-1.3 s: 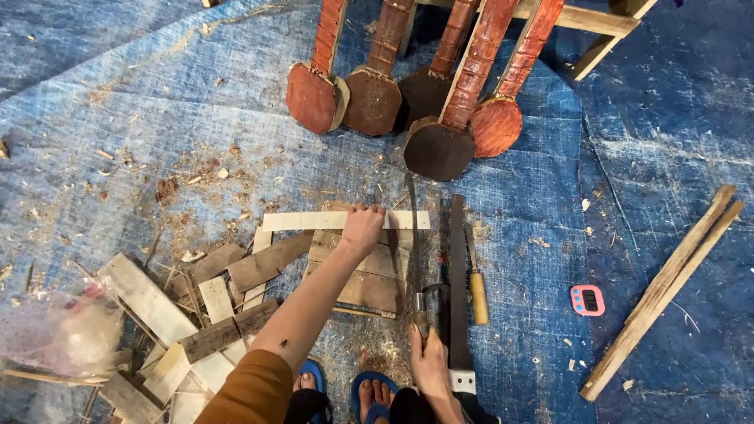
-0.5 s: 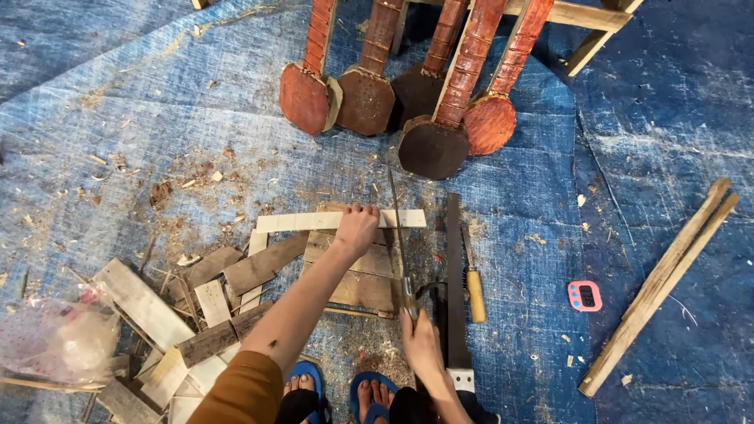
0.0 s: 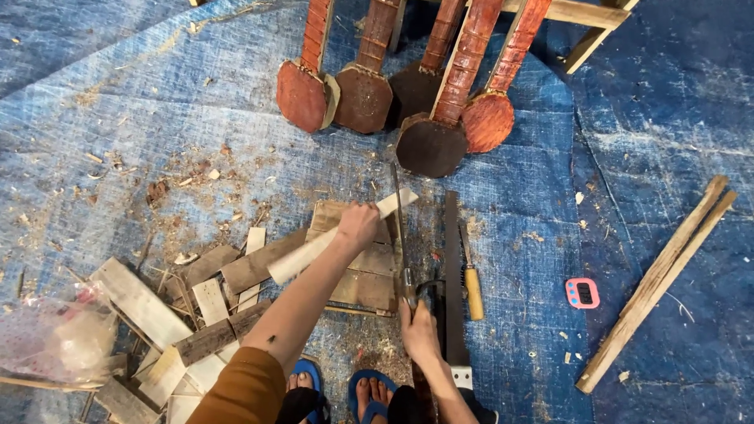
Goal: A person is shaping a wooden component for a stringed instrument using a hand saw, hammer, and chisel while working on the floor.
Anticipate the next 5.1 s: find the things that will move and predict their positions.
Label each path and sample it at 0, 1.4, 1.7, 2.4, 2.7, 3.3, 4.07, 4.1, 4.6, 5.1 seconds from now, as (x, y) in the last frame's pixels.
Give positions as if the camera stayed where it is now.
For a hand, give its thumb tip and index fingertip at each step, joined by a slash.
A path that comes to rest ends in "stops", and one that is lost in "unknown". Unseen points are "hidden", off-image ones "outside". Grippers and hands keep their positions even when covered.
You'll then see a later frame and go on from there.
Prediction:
pale flat wooden strip: (338, 237) (316, 297) (313, 300) (308, 291) (317, 294) (317, 292) (378, 268) (382, 264) (336, 233) (330, 234)
hooked billhook knife: (408, 280) (424, 315) stops
left hand: (369, 218)/(367, 214) (373, 267)/(378, 246) (367, 274)/(370, 259) (357, 265)/(362, 250) (371, 271)/(378, 258) (366, 272)/(370, 244) (337, 278)/(342, 243) (327, 276)/(332, 246) (224, 201)/(221, 182) (216, 193)/(239, 182)
right hand: (405, 306)/(404, 313) (432, 267)/(427, 242) (410, 246)/(399, 243) (406, 273)/(410, 227) (418, 248)/(404, 236) (417, 263)/(424, 220) (467, 248)/(457, 233) (476, 248)/(465, 235) (457, 251)/(432, 249) (439, 257)/(428, 269)

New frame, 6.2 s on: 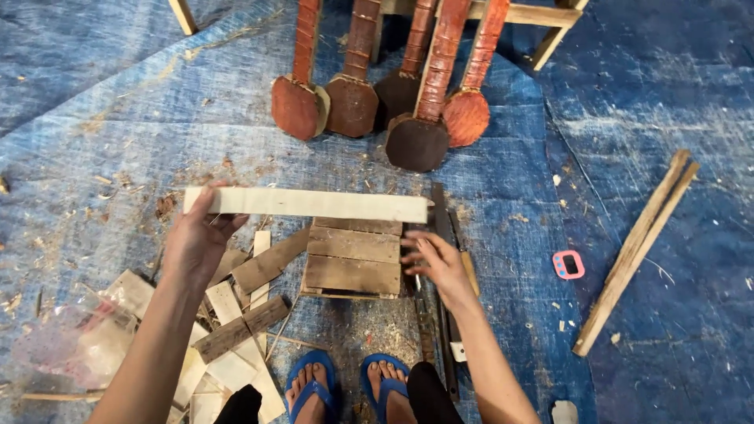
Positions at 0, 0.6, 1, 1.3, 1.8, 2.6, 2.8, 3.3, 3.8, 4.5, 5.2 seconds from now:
pale flat wooden strip: (306, 204) (302, 223) (326, 232) (339, 228) (336, 232) (344, 218) stops
wooden-handled chisel: (467, 258) (462, 254) (472, 228) (434, 205) (408, 152) (428, 150) (443, 145) (445, 153) (426, 173) stops
black-handled hand saw: (452, 320) (452, 320) (452, 320) (452, 320) (452, 320) (452, 320) (452, 320) (458, 282) (466, 282) (471, 278) (471, 278)
left hand: (207, 189)/(222, 182) (219, 216)/(228, 220) (257, 242)/(261, 249) (273, 237)/(269, 243) (263, 238)/(241, 249) (388, 182)/(372, 166) (381, 180)/(369, 157) (377, 182)/(363, 159) (366, 182)/(354, 158) (369, 197)/(359, 175) (359, 204)/(351, 181)
right hand: (419, 239)/(410, 234) (460, 293)/(473, 288) (496, 252)/(500, 252) (471, 216)/(468, 211) (395, 192)/(409, 194) (450, 286)/(454, 289) (448, 348)/(455, 359) (456, 365)/(479, 352) (477, 357)/(497, 343) (443, 383)/(454, 368) (447, 372)/(453, 360)

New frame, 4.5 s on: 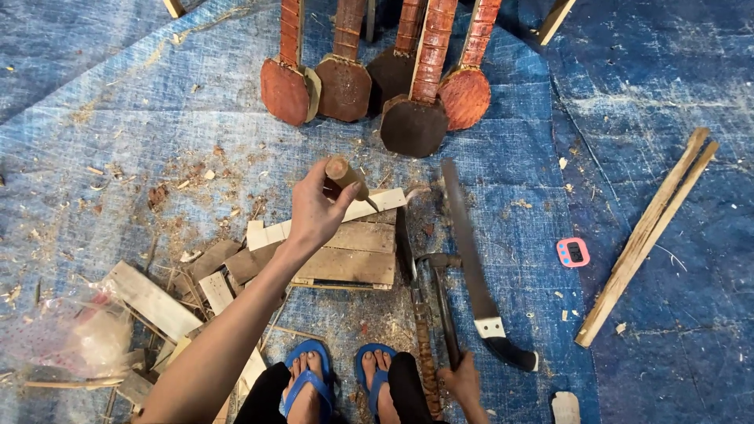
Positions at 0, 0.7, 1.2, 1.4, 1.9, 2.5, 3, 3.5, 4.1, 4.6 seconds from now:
wooden-handled chisel: (357, 188) (354, 193) (359, 194) (362, 191) (362, 187) (374, 184) (346, 198) (325, 189) (323, 192) (331, 196)
dark claw hammer: (445, 309) (445, 307) (447, 305) (450, 305) (460, 291) (445, 240) (423, 253) (429, 240) (420, 244) (417, 257)
left hand: (357, 190)/(346, 167) (347, 197)/(339, 172) (358, 201)/(345, 179) (365, 196)/(350, 172) (372, 192)/(360, 176) (381, 194)/(379, 176) (341, 205)/(335, 185) (301, 182)/(296, 169) (301, 194)/(300, 174) (312, 198)/(316, 181)
right hand: (443, 374)/(455, 359) (448, 363)/(455, 351) (450, 363)/(455, 351) (456, 356)/(459, 351) (452, 347)/(452, 351) (442, 292)/(440, 279) (418, 282)/(421, 276) (424, 264)/(426, 276) (419, 268)/(421, 282) (412, 284)/(414, 281)

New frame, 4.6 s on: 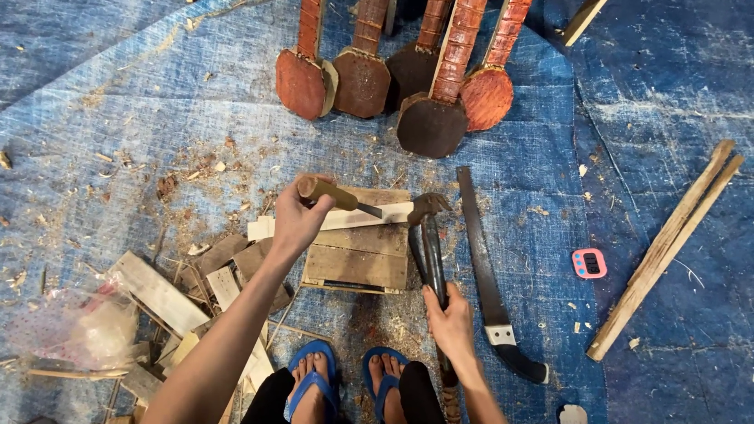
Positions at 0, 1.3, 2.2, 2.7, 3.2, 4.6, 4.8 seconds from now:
wooden-handled chisel: (348, 201) (373, 210) (365, 207) (381, 195) (389, 193) (396, 198) (395, 196)
dark claw hammer: (435, 269) (427, 271) (427, 270) (432, 270) (478, 250) (498, 275) (459, 269)
left hand: (328, 203)/(332, 185) (378, 220)/(371, 197) (368, 215)/(359, 193) (394, 203)/(379, 190) (399, 204)/(391, 194) (410, 212)/(394, 205) (410, 215)/(398, 199)
right hand: (425, 292)/(427, 289) (419, 296)/(423, 290) (421, 294)/(423, 290) (425, 290)/(427, 294) (458, 303)/(459, 284) (484, 328)/(500, 299) (459, 318)/(463, 306)

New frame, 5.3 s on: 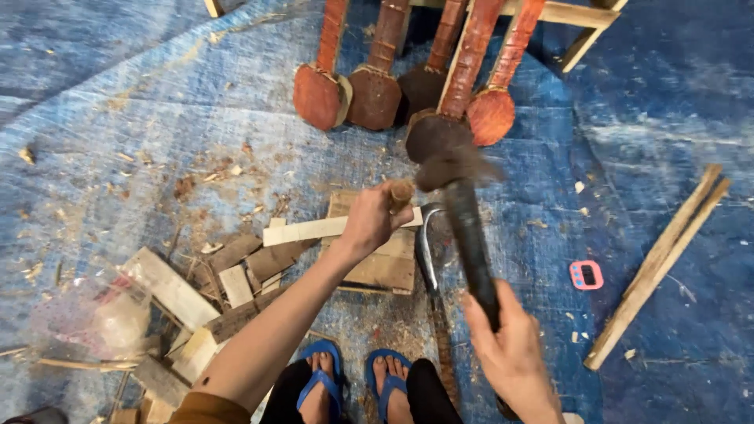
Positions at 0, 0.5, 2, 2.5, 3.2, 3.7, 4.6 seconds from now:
wooden-handled chisel: (399, 198) (358, 210) (352, 206) (359, 222) (474, 294) (473, 305) (473, 305)
dark claw hammer: (475, 261) (438, 276) (464, 324) (459, 328) stops
left hand: (409, 213)/(406, 194) (340, 219)/(340, 203) (316, 197)/(322, 193) (336, 208)/(337, 207) (316, 251)/(325, 216) (321, 237)/(313, 211) (322, 234)/(324, 210)
right hand: (466, 305)/(470, 301) (429, 311)/(431, 304) (465, 358)/(475, 345) (463, 326)/(469, 314) (472, 313)/(481, 306) (440, 347)/(450, 346) (480, 316)/(494, 315)

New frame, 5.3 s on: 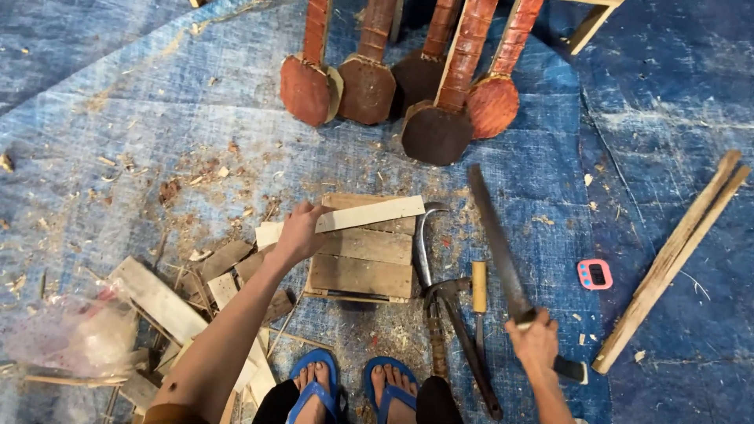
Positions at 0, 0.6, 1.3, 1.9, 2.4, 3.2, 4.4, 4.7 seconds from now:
black-handled hand saw: (508, 273) (439, 284) (411, 280) (404, 258) (401, 253) (413, 292) (404, 258) (413, 289)
left hand: (314, 237)/(328, 210) (357, 236)/(360, 206) (371, 217)/(373, 198) stops
right hand: (511, 323)/(542, 311) (443, 336)/(456, 305) (420, 342)/(431, 313) (412, 319)/(421, 285) (404, 311)/(414, 277) (422, 361)/(433, 331) (412, 324)/(418, 292) (425, 358)/(431, 326)

